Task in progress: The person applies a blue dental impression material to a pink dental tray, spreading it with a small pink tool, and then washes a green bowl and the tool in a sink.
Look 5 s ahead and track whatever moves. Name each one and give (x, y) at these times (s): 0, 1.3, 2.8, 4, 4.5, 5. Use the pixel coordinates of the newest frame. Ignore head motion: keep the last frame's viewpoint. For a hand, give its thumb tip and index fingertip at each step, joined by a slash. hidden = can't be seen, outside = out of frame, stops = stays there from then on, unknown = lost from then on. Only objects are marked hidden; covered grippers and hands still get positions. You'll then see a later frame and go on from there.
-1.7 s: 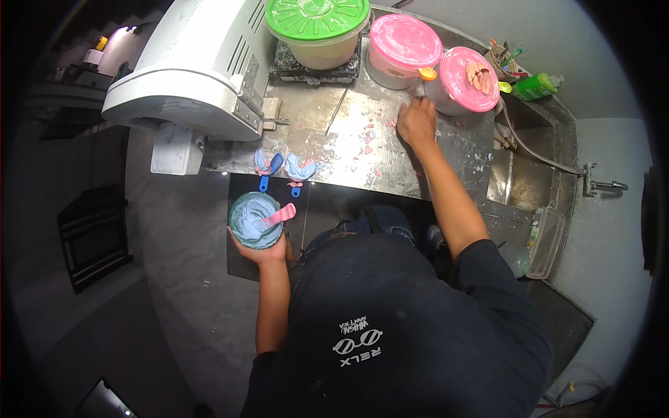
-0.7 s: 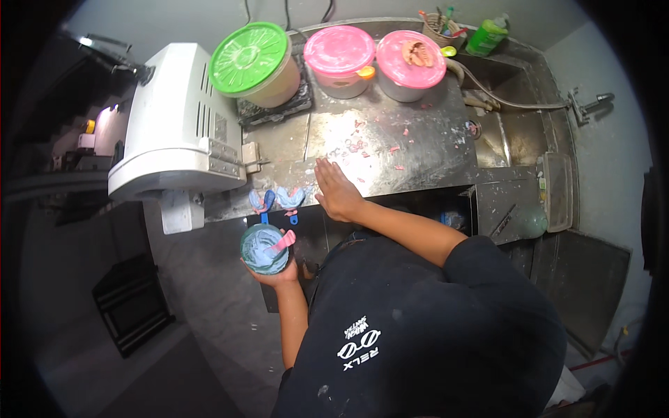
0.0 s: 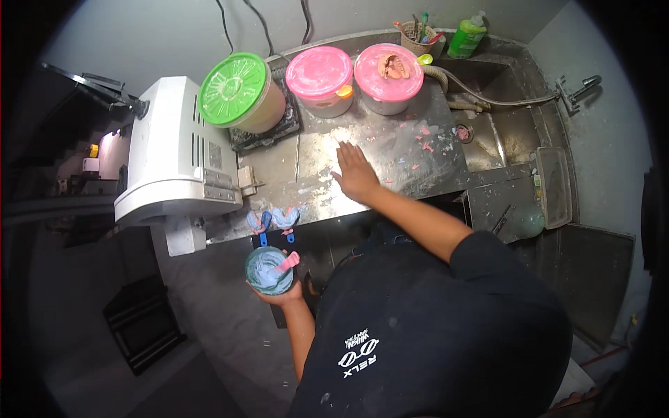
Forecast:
green mixing bowl: (269, 271) (308, 240) (242, 346) outside outside outside
pink spatula: (286, 263) (326, 232) (225, 354) outside outside outside
left hand: (248, 277)/(256, 252) (284, 249)/(289, 222) (227, 358)/(232, 346) outside outside outside
right hand: (334, 168)/(341, 144) (377, 146)/(367, 138) (221, 354)/(217, 350) outside outside outside

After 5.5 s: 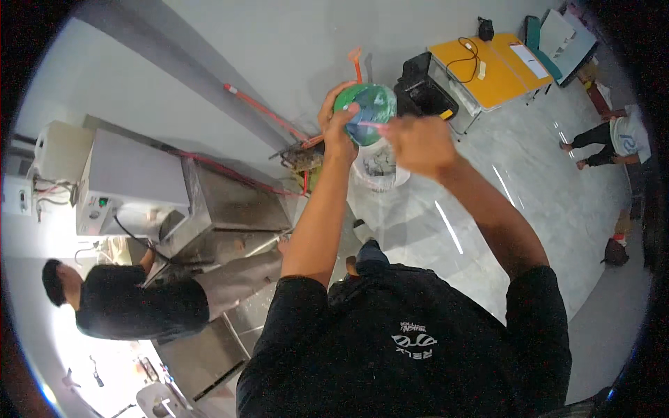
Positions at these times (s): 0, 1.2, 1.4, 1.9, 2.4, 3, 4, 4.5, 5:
green mixing bowl: (365, 113) (335, 308) (355, 340) (341, 360) (255, 380) outside (134, 354) (124, 278) (143, 259)
pink spatula: (375, 125) (394, 178) (406, 187) (322, 235) (237, 385) (242, 416) (133, 346) (120, 272) hidden
left hand: (356, 103)/(355, 78) (314, 308)/(323, 296) (330, 351)/(335, 344) (331, 375)/(323, 359) (256, 396)/(245, 381) outside/(241, 417) (133, 363)/(131, 351) (122, 287)/(124, 277) (139, 260)/(144, 258)
right hand: (389, 126)/(395, 125) (396, 177)/(401, 181) (402, 192)/(403, 195) (321, 236)/(338, 230) (227, 385)/(229, 373) (179, 369)/(184, 363) (96, 241)/(94, 229) (113, 264)/(115, 259) (155, 252)/(159, 252)

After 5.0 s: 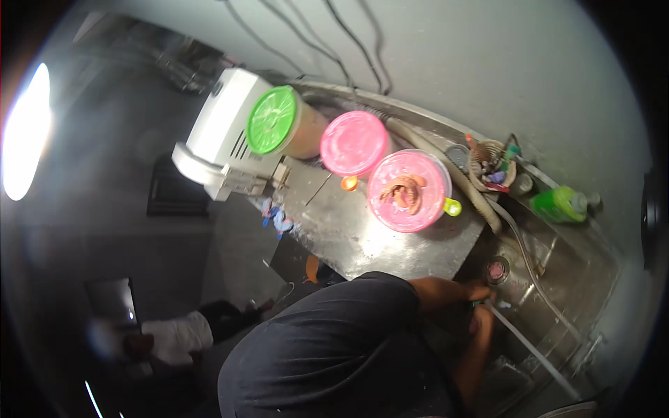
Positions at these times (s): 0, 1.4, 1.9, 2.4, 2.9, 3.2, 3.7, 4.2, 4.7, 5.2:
green mixing bowl: (483, 298) (473, 282) (472, 274) (466, 294) (464, 292) (467, 299) (478, 269) hidden hidden hidden
pink spatula: hidden hidden (470, 288) (465, 317) (469, 297) (484, 301) (486, 307) (517, 398) (500, 176) (470, 188)
left hand: (493, 293)/(492, 290) (477, 281)/(476, 273) (480, 257)/(470, 261) (467, 286)/(470, 278) (486, 275)/(475, 286) (485, 280)/(479, 289) (486, 263)/(486, 251) (424, 387)/(446, 398) (418, 379)/(430, 384) (449, 378)/(450, 391)
right hand: (479, 299)/(476, 297) (469, 278)/(468, 281) (461, 285)/(465, 284) (485, 286)/(478, 291) (468, 284)/(466, 281) (472, 293)/(472, 288) (473, 307)/(471, 312) (516, 376)/(525, 377) (498, 160)/(508, 156) (578, 349)/(581, 356)

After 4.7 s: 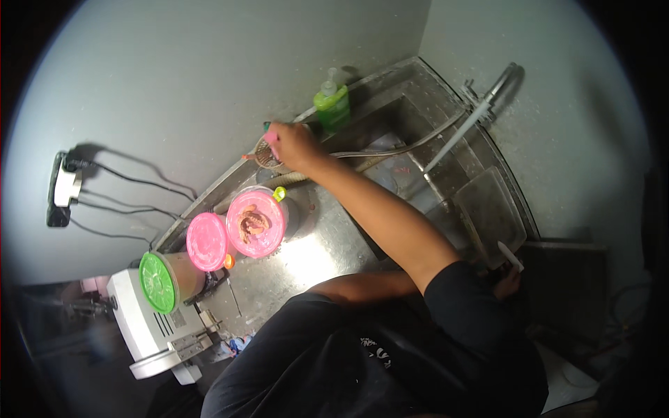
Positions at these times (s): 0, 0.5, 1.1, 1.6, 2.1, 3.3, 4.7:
green mixing bowl: hidden hidden (465, 257) (468, 260) (462, 270) stops
pink spatula: (272, 142) (259, 162) stops
left hand: (453, 289)/(465, 279) (455, 254)/(469, 256) (440, 275)/(476, 260) (461, 285)/(475, 283) (434, 278)/(442, 261) (295, 131)/(294, 126) (325, 216)/(318, 202)
right hand: (271, 139)/(272, 131) (472, 114)/(482, 112) (467, 119)/(480, 119) (477, 108)/(486, 119) (403, 188)/(423, 189) (470, 111)/(482, 103) (489, 105)/(484, 106)

